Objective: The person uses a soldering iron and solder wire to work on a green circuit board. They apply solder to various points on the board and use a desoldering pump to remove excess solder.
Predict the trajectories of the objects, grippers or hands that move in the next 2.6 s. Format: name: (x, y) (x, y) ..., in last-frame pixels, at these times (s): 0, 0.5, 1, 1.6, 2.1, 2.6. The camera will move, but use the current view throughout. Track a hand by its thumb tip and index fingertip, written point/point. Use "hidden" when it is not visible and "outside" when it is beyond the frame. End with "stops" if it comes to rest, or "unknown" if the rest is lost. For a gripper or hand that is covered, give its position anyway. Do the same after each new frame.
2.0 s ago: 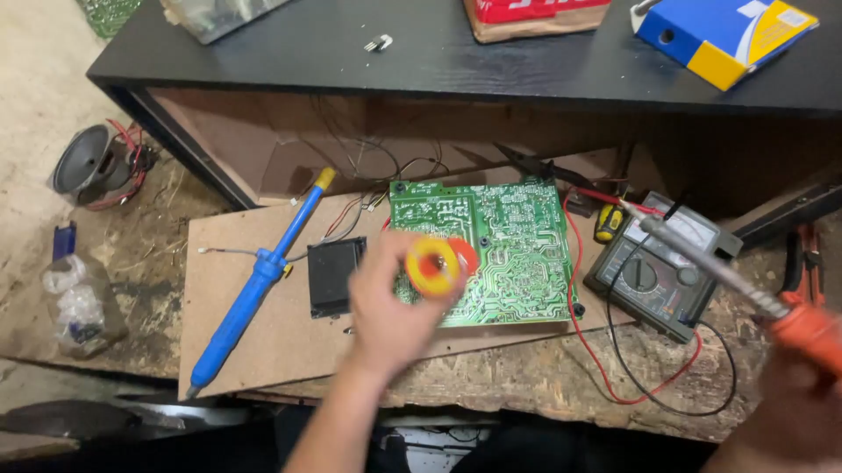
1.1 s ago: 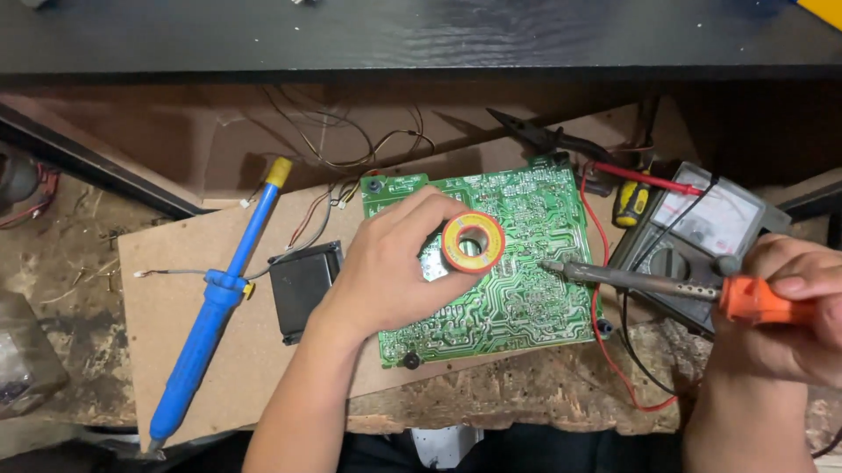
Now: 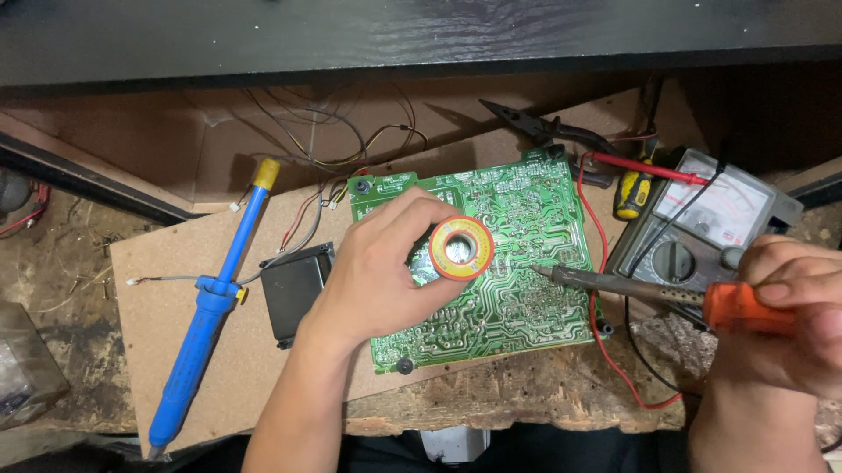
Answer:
orange and yellow solder spool: (460, 248) (460, 249) (461, 252) (464, 255) (470, 259) (477, 261)
right hand: (777, 325)/(768, 303) (829, 323)/(766, 310) (814, 327)/(768, 314) (811, 337)/(763, 322) (829, 339)/(767, 326) (826, 352)/(766, 327)

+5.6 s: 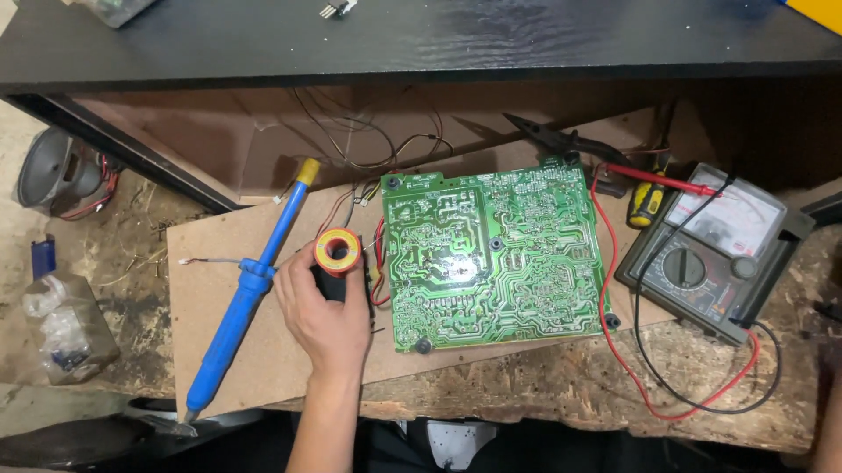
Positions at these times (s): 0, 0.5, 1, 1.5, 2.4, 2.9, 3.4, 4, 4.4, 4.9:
orange and yellow solder spool: (338, 251) (335, 251) (330, 254) (334, 249) (336, 249) (336, 249) (332, 251) (334, 251) (333, 251) (426, 313)
orange-handled soldering iron: hidden hidden (789, 273) (712, 320) (691, 326) (691, 333) stops
left hand: (355, 261)/(321, 250) (356, 260)/(320, 252) (349, 264)/(316, 255) (351, 254)/(319, 248) (352, 257)/(319, 249) (354, 257)/(321, 249) (353, 255)/(321, 252) (355, 256)/(323, 252) (354, 257)/(323, 254) (439, 324)/(414, 301)

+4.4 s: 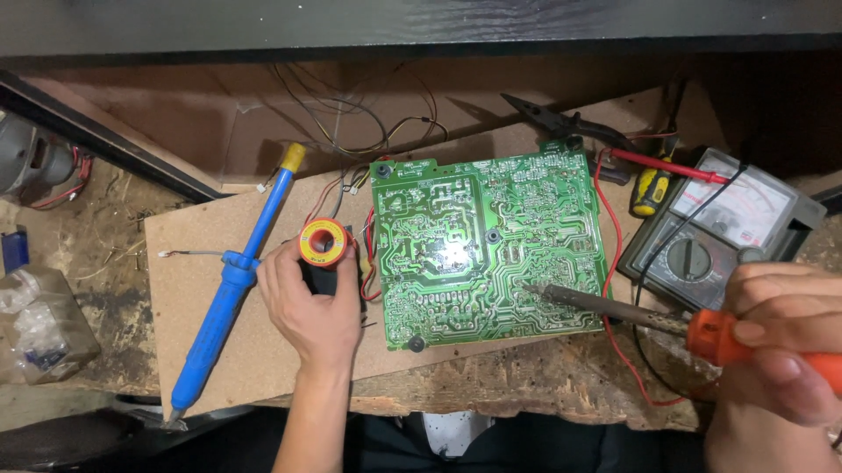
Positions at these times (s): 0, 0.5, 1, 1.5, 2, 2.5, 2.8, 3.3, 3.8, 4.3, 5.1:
orange and yellow solder spool: (322, 243) (419, 308) (489, 297) (494, 297) (494, 297) (499, 292) (474, 294) (315, 235) (323, 235) stops
orange-handled soldering iron: (699, 332) (701, 333) (702, 334) (699, 335) (699, 336) (700, 338) (700, 337) (702, 328) (734, 328) (712, 331) (704, 328)
left hand: (345, 248)/(311, 246) (436, 322)/(409, 299) (493, 312)/(471, 279) (497, 314)/(476, 278) (496, 310)/(477, 278) (502, 307)/(481, 274) (483, 309)/(455, 281) (333, 244)/(306, 237) (339, 242)/(312, 236) stops
right hand: (779, 356)/(749, 343) (765, 352)/(736, 346) (760, 351)/(732, 346) (763, 351)/(733, 345) (762, 356)/(732, 347) (764, 356)/(733, 346) (765, 355)/(733, 347) (782, 355)/(740, 335) (818, 347)/(787, 327) (817, 356)/(764, 333) (785, 346)/(754, 334)

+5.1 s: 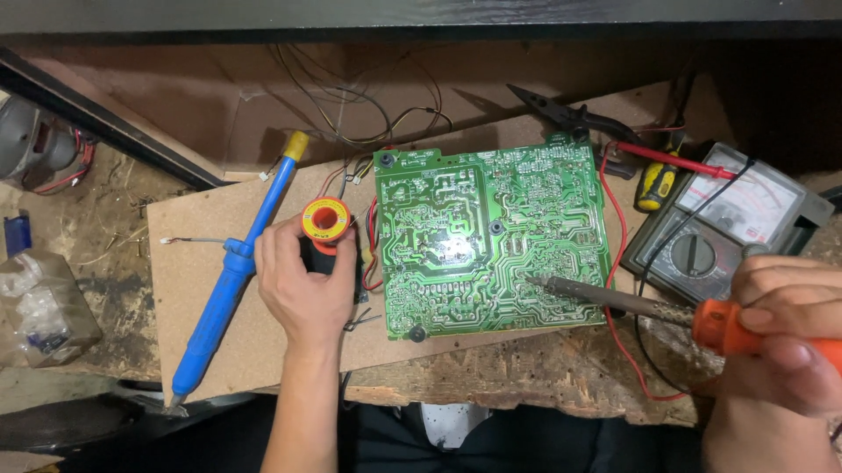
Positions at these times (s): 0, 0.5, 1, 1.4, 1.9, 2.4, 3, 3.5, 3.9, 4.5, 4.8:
orange and yellow solder spool: (326, 222) (322, 225) (317, 238) (316, 239) (316, 234) (310, 242) stops
orange-handled soldering iron: (704, 323) (728, 313) outside outside hidden hidden hidden hidden hidden hidden hidden
orange and black utility knife: hidden outside outside outside outside outside (638, 436) (709, 333) (616, 321) (648, 346) (667, 342)
green circuit board: (492, 240) (492, 240) (492, 240) (492, 240) (492, 240) (492, 240) (492, 240) (496, 255) (478, 237) stops
left hand: (346, 230)/(315, 225) (345, 232)/(312, 224) (351, 242)/(304, 220) (348, 246)/(301, 219) (341, 239)/(295, 210) (420, 422)/(411, 412) (465, 335)/(478, 309) (417, 297)/(359, 235) (380, 266)/(338, 209) (499, 180)/(474, 142) (505, 175)/(482, 150)
right hand: (785, 341)/(754, 330) (820, 337)/(780, 314) outside outside outside outside outside/(682, 383) (646, 308)/(661, 227) (550, 304)/(571, 229) (547, 326)/(535, 283) (542, 312)/(542, 279)

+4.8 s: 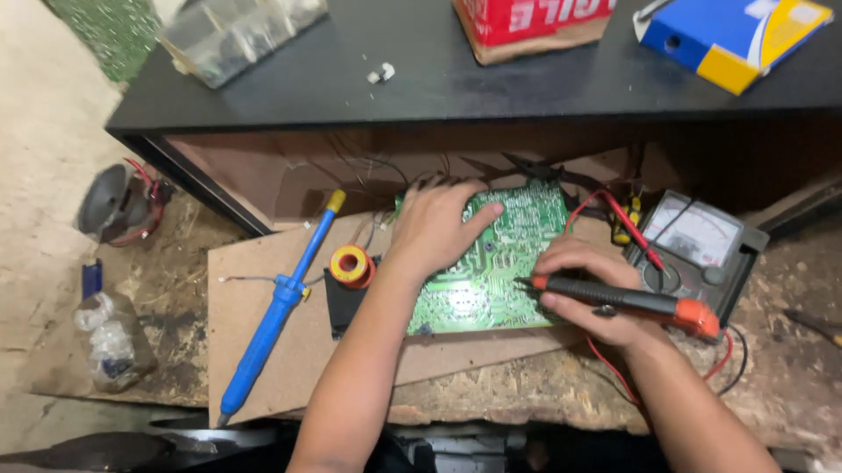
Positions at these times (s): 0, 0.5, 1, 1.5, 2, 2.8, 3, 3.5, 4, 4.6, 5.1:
right hand: (537, 298)/(535, 274) (535, 301)/(529, 291) stops

